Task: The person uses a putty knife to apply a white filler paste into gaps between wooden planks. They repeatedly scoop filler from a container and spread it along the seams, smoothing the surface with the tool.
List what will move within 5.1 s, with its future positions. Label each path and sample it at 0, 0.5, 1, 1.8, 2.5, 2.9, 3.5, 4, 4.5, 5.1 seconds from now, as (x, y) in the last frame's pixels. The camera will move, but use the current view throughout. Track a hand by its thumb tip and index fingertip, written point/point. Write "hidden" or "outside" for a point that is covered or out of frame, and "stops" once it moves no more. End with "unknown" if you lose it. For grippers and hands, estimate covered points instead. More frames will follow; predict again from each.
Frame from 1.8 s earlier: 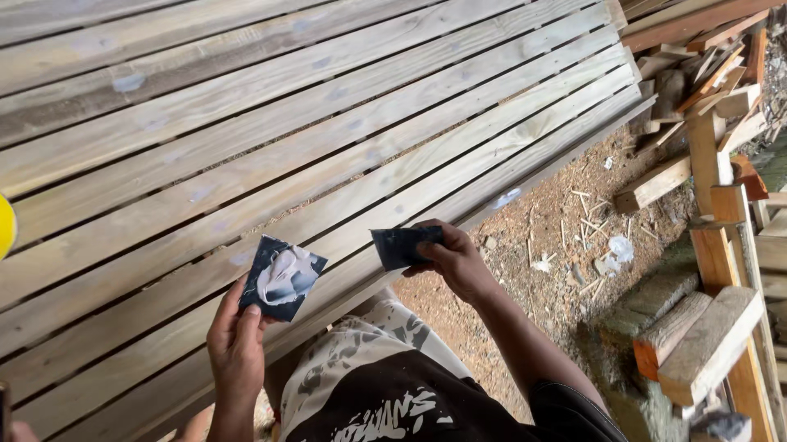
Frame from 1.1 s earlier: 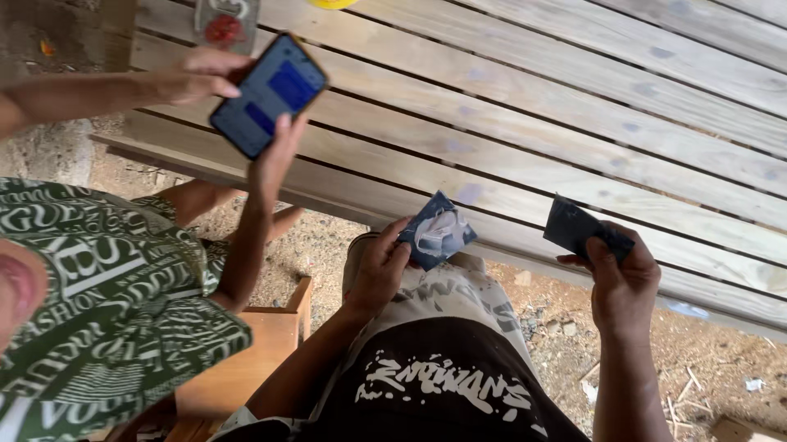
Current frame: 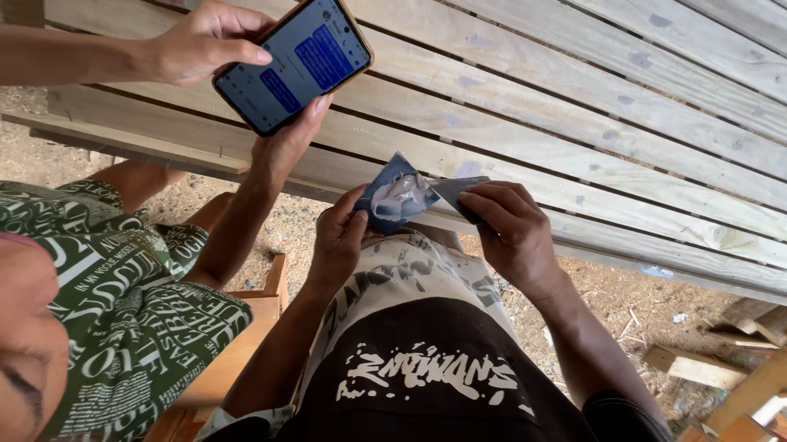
dark blue square blade with a mound of filler: (397, 194) (404, 190) (396, 181) (380, 182) (366, 182) (362, 182) (372, 163) (370, 155) (342, 160) (198, 177)
dark flat putty scraper: (465, 196) (461, 197) (490, 207) (469, 174) (466, 168) (466, 164) (492, 162) (458, 148) (456, 160) (296, 112)
left hand: (366, 211)/(378, 186) (374, 208)/(380, 178) (366, 203)/(372, 175) (350, 201)/(356, 175) (339, 201)/(347, 175) (336, 201)/(339, 173) (344, 172)/(360, 153) (342, 165)/(355, 145) (312, 181)/(320, 158) (161, 211)/(161, 173)
right hand: (465, 209)/(460, 198) (465, 209)/(457, 201) (503, 210)/(497, 196) (470, 188)/(463, 171) (467, 181)/(458, 167) (469, 170)/(459, 163) (507, 166)/(502, 153) (465, 150)/(463, 150) (472, 160)/(465, 158) (309, 122)/(295, 103)

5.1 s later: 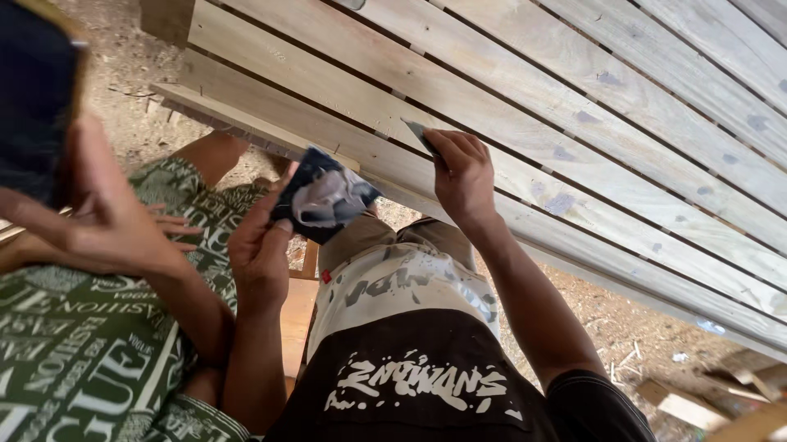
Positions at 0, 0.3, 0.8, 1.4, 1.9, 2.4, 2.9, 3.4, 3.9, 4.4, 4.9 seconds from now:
dark blue square blade with a mound of filler: (323, 196) (308, 188) (288, 173) (265, 161) (264, 163) (288, 167) (296, 169) (307, 162) (313, 153) (355, 146) (400, 163)
dark flat putty scraper: (423, 138) (397, 131) (404, 138) (415, 145) (402, 147) (395, 134) (512, 166) (477, 181) (469, 178) (479, 180) (458, 188)
left hand: (285, 228)/(290, 190) (273, 217)/(279, 186) (249, 201)/(256, 169) (227, 194)/(234, 159) (227, 199)/(232, 163) (253, 199)/(258, 165) (257, 202)/(259, 164) (264, 188)/(272, 151) (271, 172)/(281, 136) (314, 162)/(333, 135) (361, 177)/(377, 149)
right hand: (433, 149)/(427, 130) (407, 143)/(401, 124) (407, 145)/(398, 130) (419, 154)/(410, 144) (409, 161)/(395, 148) (397, 153)/(384, 141) (513, 170)/(508, 167) (481, 192)/(472, 183) (476, 185)/(467, 173) (489, 186)/(479, 174) (468, 205)/(468, 190)

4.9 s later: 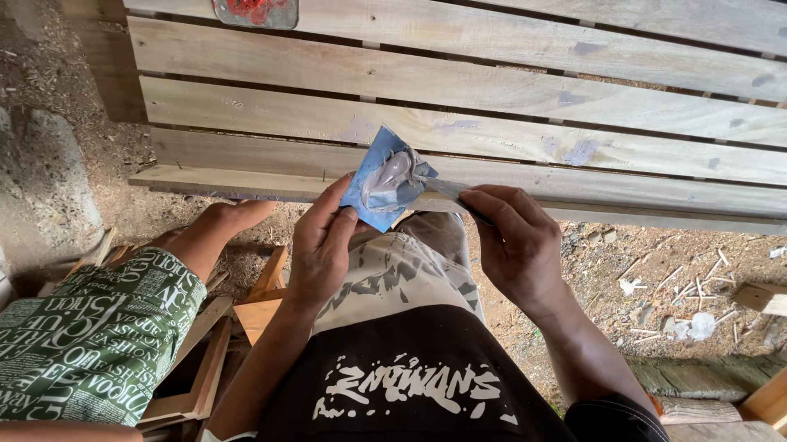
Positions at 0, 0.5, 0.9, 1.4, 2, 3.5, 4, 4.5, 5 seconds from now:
dark blue square blade with a mound of filler: (387, 179) (397, 178) (402, 171) (425, 141) (389, 128) (381, 122) (382, 123) (271, 112) (309, 154)
dark flat putty scraper: (453, 193) (455, 182) (479, 192) (496, 153) (480, 155) (508, 162) (496, 164) (476, 165) (411, 172)
left hand: (351, 208)/(360, 173) (363, 206)/(373, 170) (370, 198)/(376, 164) (391, 166)/(402, 136) (352, 160)/(359, 127) (342, 149)/(350, 113) (344, 153)/(356, 114) (238, 165)/(229, 125) (281, 197)/(276, 154)
right hand: (469, 207)/(463, 193) (467, 194)/(461, 184) (509, 198)/(501, 194) (494, 156)/(487, 150) (488, 173)/(476, 156) (512, 178)/(500, 159) (501, 180)/(489, 164) (475, 166)/(465, 163) (435, 189)/(422, 179)

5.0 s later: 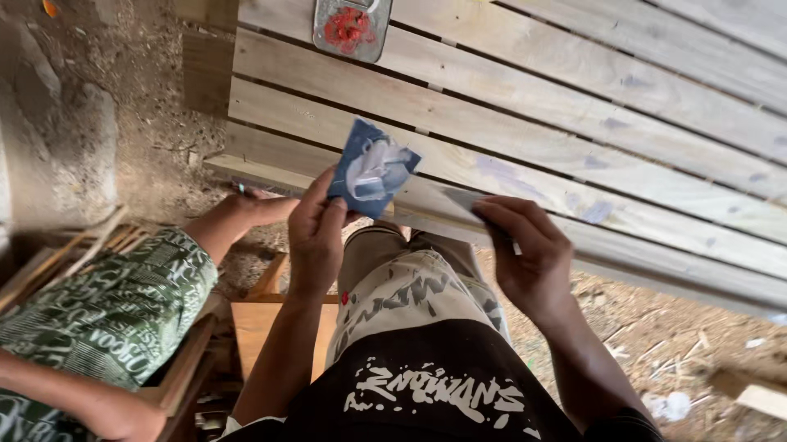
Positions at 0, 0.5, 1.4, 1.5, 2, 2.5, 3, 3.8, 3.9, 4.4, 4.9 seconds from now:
dark blue square blade with a mound of filler: (373, 169) (393, 170) (332, 154) (328, 153) (288, 212) (323, 266) (323, 273) (296, 279) (294, 280) (268, 242) (247, 212)
dark flat putty scraper: (465, 200) (431, 188) (439, 203) (443, 200) (459, 199) (431, 178) (429, 189) (429, 201) (441, 193) (455, 123) (446, 132)
left hand: (340, 202)/(344, 164) (362, 201)/(373, 164) (306, 192)/(308, 155) (303, 193)/(305, 154) (269, 255)/(257, 222) (314, 309)/(293, 281) (315, 315)/(298, 289) (291, 320)/(271, 295) (286, 320)/(267, 291) (260, 281)/(247, 248) (237, 251)/(221, 209)
right hand: (482, 219)/(475, 208) (445, 196)/(433, 188) (443, 217)/(435, 206) (449, 213)/(436, 204) (469, 223)/(455, 210) (445, 194)/(431, 190) (434, 204)/(422, 193) (445, 199)/(434, 202) (454, 194)/(449, 191) (457, 132)/(451, 123) (450, 139)/(440, 127)

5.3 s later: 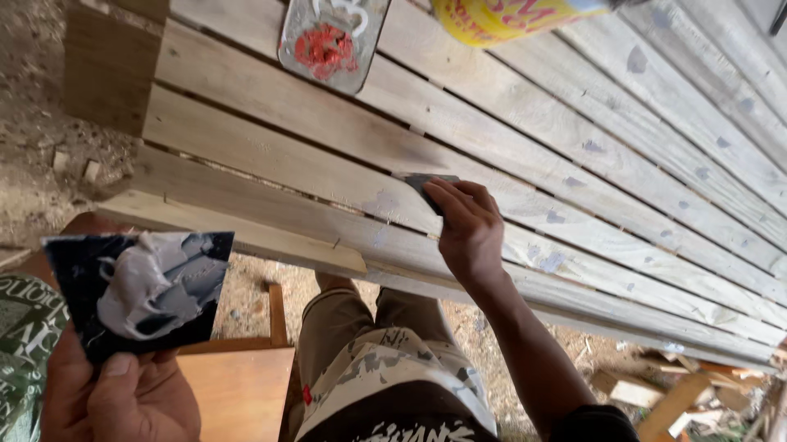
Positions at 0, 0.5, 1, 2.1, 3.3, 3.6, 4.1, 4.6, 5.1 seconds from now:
dark blue square blade with a mound of filler: (144, 291) (182, 277) (204, 271) (231, 260) outside outside outside outside outside
dark flat putty scraper: (429, 188) (448, 130) (443, 143) (467, 103) outside outside outside outside outside
left hand: (119, 361)/(99, 290) (153, 350)/(135, 288) (176, 345)/(162, 284) (194, 319)/(184, 267) outside outside outside outside outside
right hand: (439, 195)/(429, 185) (451, 156)/(437, 132) (448, 157)/(435, 137) (487, 122)/(477, 101) outside outside outside/(292, 427) outside outside

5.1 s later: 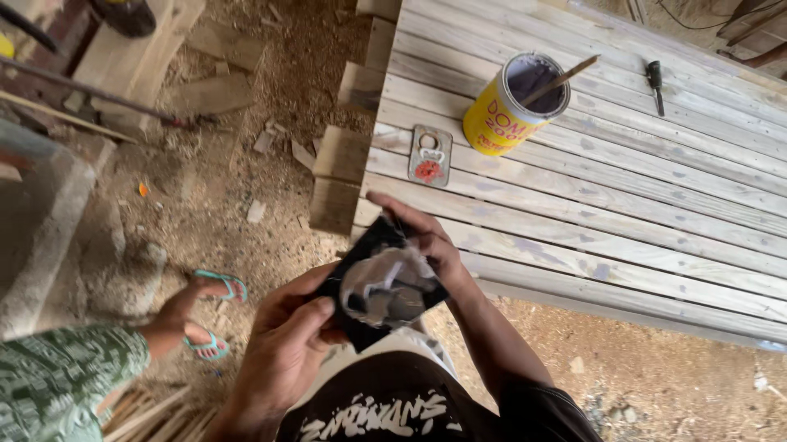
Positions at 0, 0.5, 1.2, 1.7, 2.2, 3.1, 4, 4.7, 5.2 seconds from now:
dark blue square blade with a mound of filler: (381, 284) (265, 180) (288, 91) (278, 33) outside outside outside outside outside
dark flat putty scraper: (398, 221) (481, 239) (410, 199) (319, 112) outside outside outside outside outside
left hand: (323, 301)/(340, 266) (214, 201)/(219, 169) (254, 68)/(279, 66) (246, 11)/(274, 18) outside outside outside outside outside
right hand: (415, 250)/(375, 198) (496, 242)/(501, 232) (419, 208)/(431, 202) (321, 123)/(329, 112) outside outside outside outside outside

